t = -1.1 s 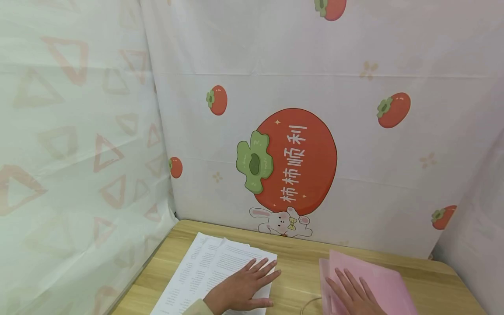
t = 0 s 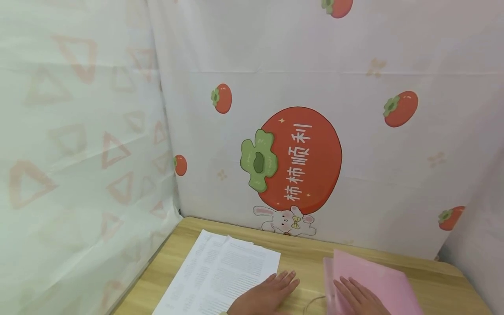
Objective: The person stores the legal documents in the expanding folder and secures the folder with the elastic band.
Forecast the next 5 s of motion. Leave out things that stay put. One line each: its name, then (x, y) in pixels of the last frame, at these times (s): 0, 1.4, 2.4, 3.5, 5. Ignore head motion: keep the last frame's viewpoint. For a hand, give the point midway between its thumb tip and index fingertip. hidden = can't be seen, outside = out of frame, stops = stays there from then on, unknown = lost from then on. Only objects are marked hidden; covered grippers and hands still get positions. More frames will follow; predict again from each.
left hand: (298, 302) outside stops
right hand: (335, 304) outside outside outside outside

